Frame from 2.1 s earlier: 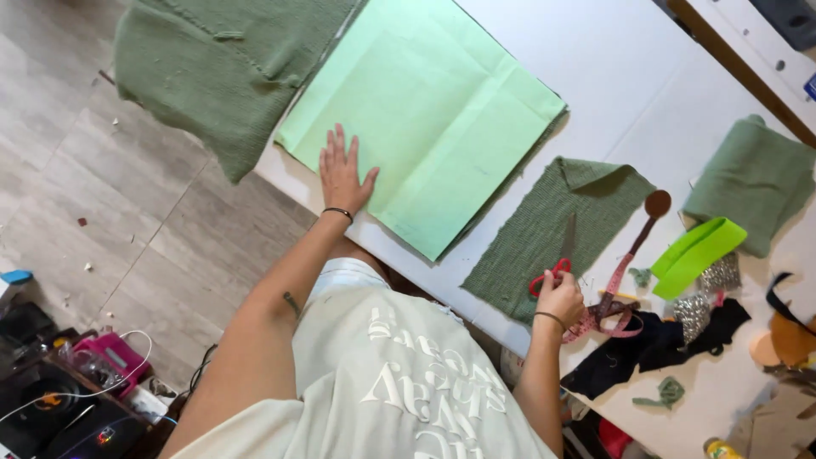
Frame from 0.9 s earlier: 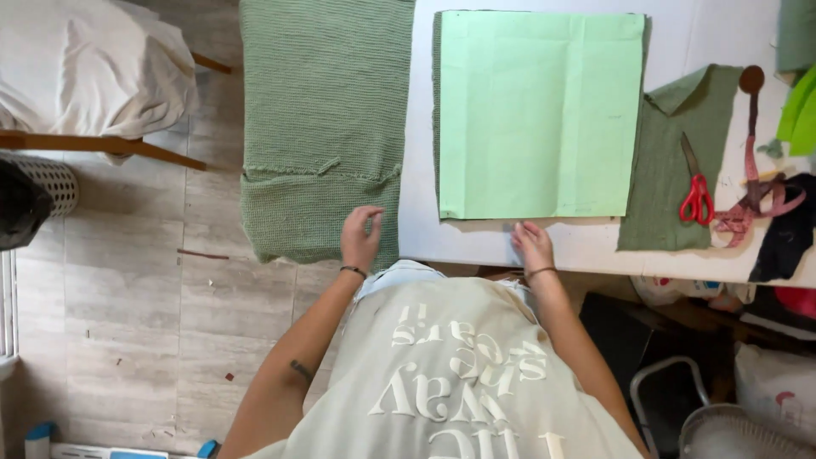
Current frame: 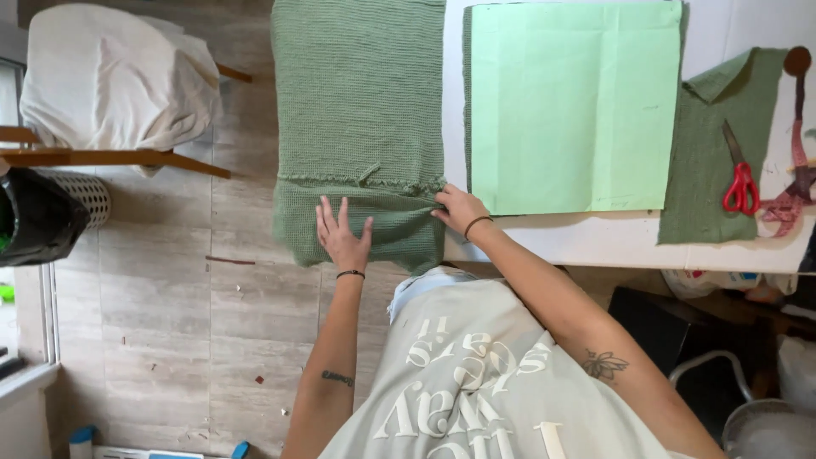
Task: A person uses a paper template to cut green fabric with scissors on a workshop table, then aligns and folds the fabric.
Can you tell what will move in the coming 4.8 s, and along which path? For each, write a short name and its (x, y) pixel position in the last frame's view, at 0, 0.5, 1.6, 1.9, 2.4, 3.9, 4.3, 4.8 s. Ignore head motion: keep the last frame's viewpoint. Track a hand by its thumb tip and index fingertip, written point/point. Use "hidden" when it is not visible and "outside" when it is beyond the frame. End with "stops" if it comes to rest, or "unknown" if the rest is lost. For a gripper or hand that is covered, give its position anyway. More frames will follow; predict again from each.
left hand: (370, 218)/(345, 197) (409, 215)/(394, 187) (485, 192)/(478, 200) (477, 199)/(476, 208) (463, 199)/(457, 211) (603, 78)/(589, 42) (515, 69)/(495, 43) (514, 75)/(497, 44)
right hand: (434, 213)/(438, 204) (549, 233)/(551, 229) (494, 208)/(502, 203) (487, 216)/(495, 217) (517, 230)/(524, 230) (680, 32)/(683, 30) (506, 25)/(511, 23) (476, 28)/(484, 22)

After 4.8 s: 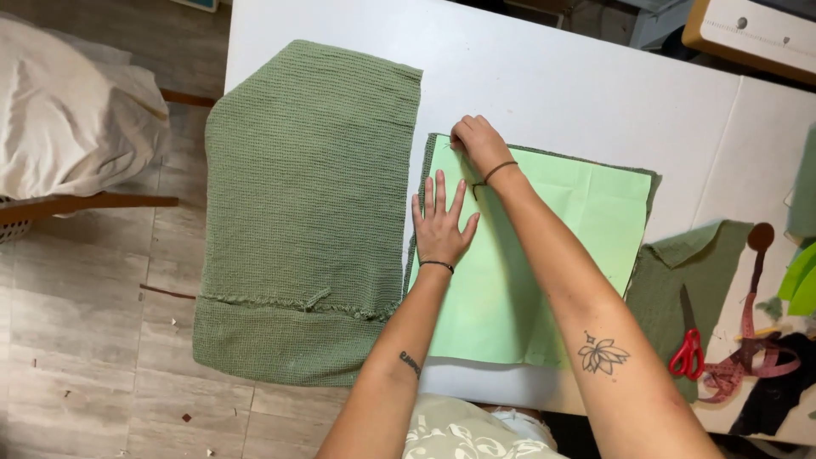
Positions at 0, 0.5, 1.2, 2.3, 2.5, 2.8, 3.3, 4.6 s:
small green fabric offcut: (680, 293) (680, 293) (680, 293) (680, 293) (680, 293) (680, 293) (676, 298) (643, 447)
left hand: (478, 213)/(465, 180) (479, 214)/(465, 181) (480, 212)/(467, 179) (476, 244)/(479, 230) (546, 331)/(552, 329) (587, 363)/(564, 355) (674, 366)/(654, 375) outside
right hand: (448, 143)/(456, 140) (479, 141)/(490, 137) (448, 141)/(454, 136) (744, 318)/(747, 321) (735, 290)/(741, 293) (727, 287)/(742, 290) (702, 325)/(722, 325) outside/(694, 448)

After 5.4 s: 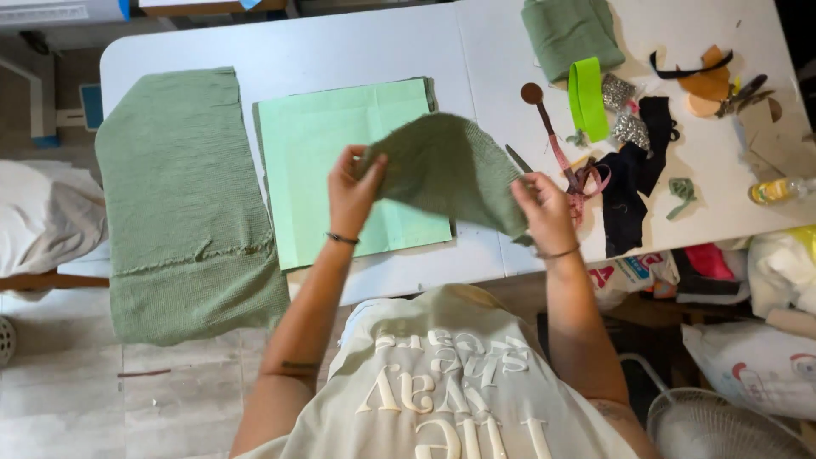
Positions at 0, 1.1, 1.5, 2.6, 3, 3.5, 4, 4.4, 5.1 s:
light green paper template: (347, 166) (347, 166) (347, 166) (347, 166) (347, 166) (357, 171) (291, 171) (200, 227) (196, 230)
small green fabric offcut: (446, 168) (507, 254) (596, 238) (710, 159) stops
square of green fabric: hidden hidden hidden hidden hidden (414, 126) (414, 126) (357, 160) (414, 165)
left hand: (387, 156)/(379, 152) (477, 257)/(476, 237) (577, 234)/(576, 217) (515, 240)/(501, 238) (423, 243)/(415, 245) (305, 261)/(298, 274) (201, 256)/(200, 262) (135, 332)/(136, 337) (258, 252)/(224, 252)
right hand: (513, 186)/(512, 184) (558, 263)/(586, 253) (625, 269)/(640, 245) (695, 206)/(695, 210) (524, 209)/(521, 206) (433, 218)/(446, 216) (403, 216)/(403, 214) (439, 213)/(469, 204) (511, 176)/(529, 163)

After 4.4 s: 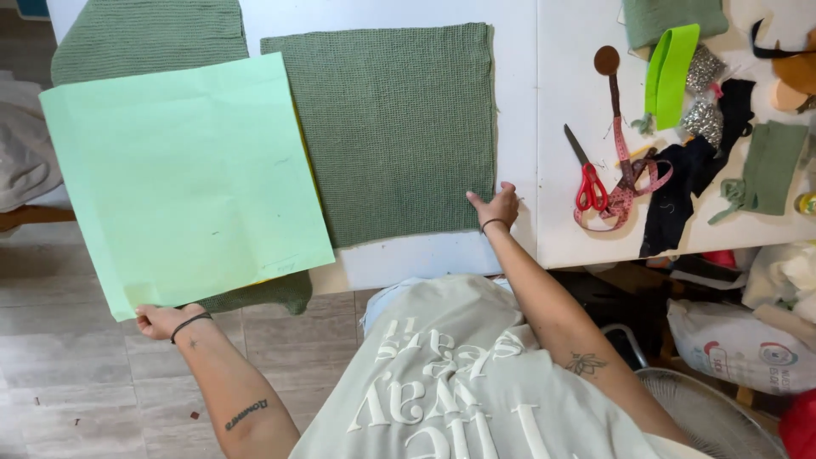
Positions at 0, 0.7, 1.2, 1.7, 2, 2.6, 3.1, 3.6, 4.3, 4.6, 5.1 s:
light green paper template: (191, 182) (187, 187) (187, 187) (187, 187) (187, 187) (187, 187) (187, 187) (187, 187) (187, 187) (187, 187) (212, 178)
square of green fabric: (389, 134) (455, 148) (395, 158) (392, 166) (398, 169) (509, 184) (617, 237) (716, 86) outside stops
left hand: (136, 309)/(137, 311) (272, 238)/(233, 238) (359, 191)/(372, 193) (377, 197)/(373, 187) (387, 196)/(365, 202) (451, 200)/(448, 190) (556, 189)/(554, 191) (595, 162)/(573, 153) (489, 213)/(473, 209) (327, 251)/(304, 263) (279, 260)/(268, 283)
right hand: (468, 192)/(501, 184) (560, 168)/(584, 155) (396, 268)/(381, 232) (445, 186)/(455, 181) (438, 180)/(439, 177) (538, 209)/(580, 175) (604, 255)/(622, 228) (722, 71)/(719, 60) (618, 114)/(616, 115) (510, 182)/(506, 180) (286, 183)/(323, 169)

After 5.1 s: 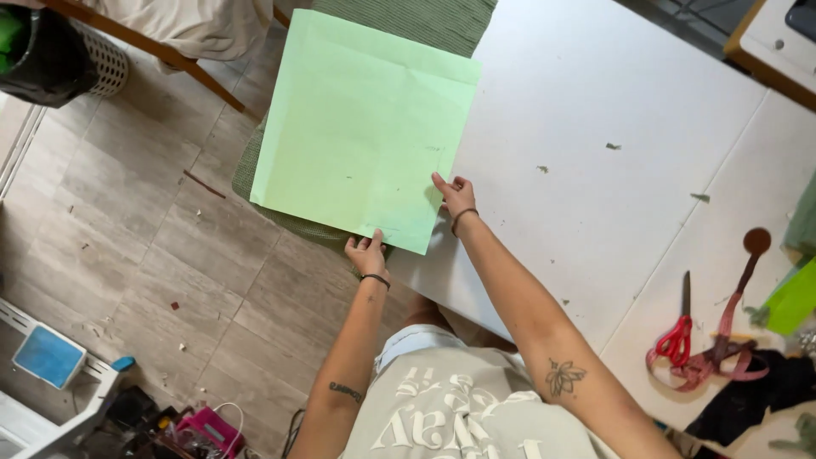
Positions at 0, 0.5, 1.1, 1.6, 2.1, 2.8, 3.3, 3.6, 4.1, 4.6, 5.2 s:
light green paper template: (366, 131) (531, 138) (749, 262) outside (616, 130) (597, 123) (602, 127) (621, 157) stops
large green fabric with seam: (402, 19) (402, 19) (393, 103) (531, 147) (549, 234) (549, 234) (549, 234) (549, 234) (524, 254) (507, 254) (500, 254)
left hand: (379, 229)/(352, 241) (381, 193)/(375, 187) (493, 206)/(487, 162) (612, 246)/(597, 226) (422, 161)/(446, 153) (431, 162)/(423, 165) (434, 156)/(418, 145) (458, 214)/(458, 182) (449, 261)/(448, 219) (421, 247)/(407, 217) (401, 234)/(389, 242)
right hand: (431, 172)/(458, 179) (584, 220)/(594, 218) (806, 396)/(778, 410) outside (649, 193)/(659, 186) (593, 223)/(620, 212) (587, 230)/(608, 231) (536, 268)/(555, 253) (545, 300)/(573, 295) (551, 280)/(583, 264) (542, 317)/(551, 322)

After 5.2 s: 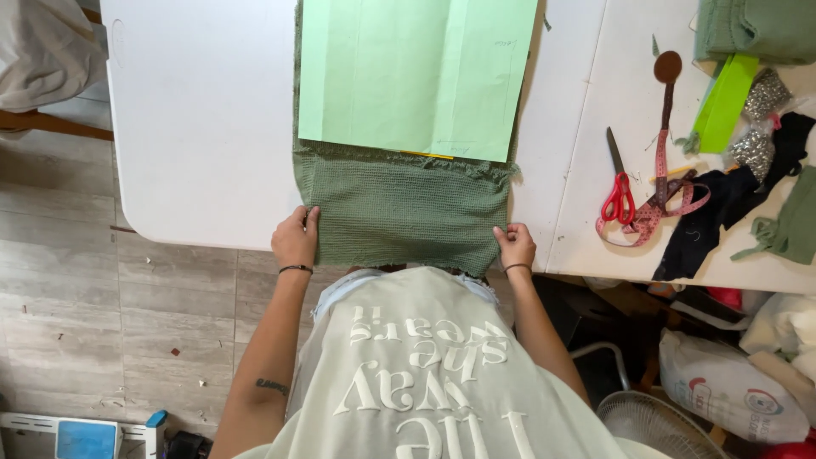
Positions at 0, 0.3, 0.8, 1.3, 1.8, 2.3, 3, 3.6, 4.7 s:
light green paper template: (414, 66) (414, 66) (420, 77) (409, 71) (404, 17) (404, 14) (260, 85) (319, 123) (331, 148)
large green fabric with seam: (405, 194) (403, 197) (494, 204) (518, 198) (517, 187) (520, 188) (533, 84) (546, 89) (546, 89)
left hand: (317, 209)/(310, 221) (307, 206)/(300, 206) (427, 265)/(432, 263) (344, 142)/(355, 142) (324, 53)/(355, 47) (321, 27)/(308, 31) (294, 229)/(289, 244) (287, 176)/(279, 172) (284, 203)/(276, 206)
right hand: (496, 228)/(507, 230) (491, 228)/(502, 230) (574, 197)/(598, 189) (462, 155)/(498, 134) (459, 158)/(494, 135) (461, 159)/(495, 134) (456, 137)/(450, 97) (478, 161)/(497, 161) (480, 143)/(490, 142)

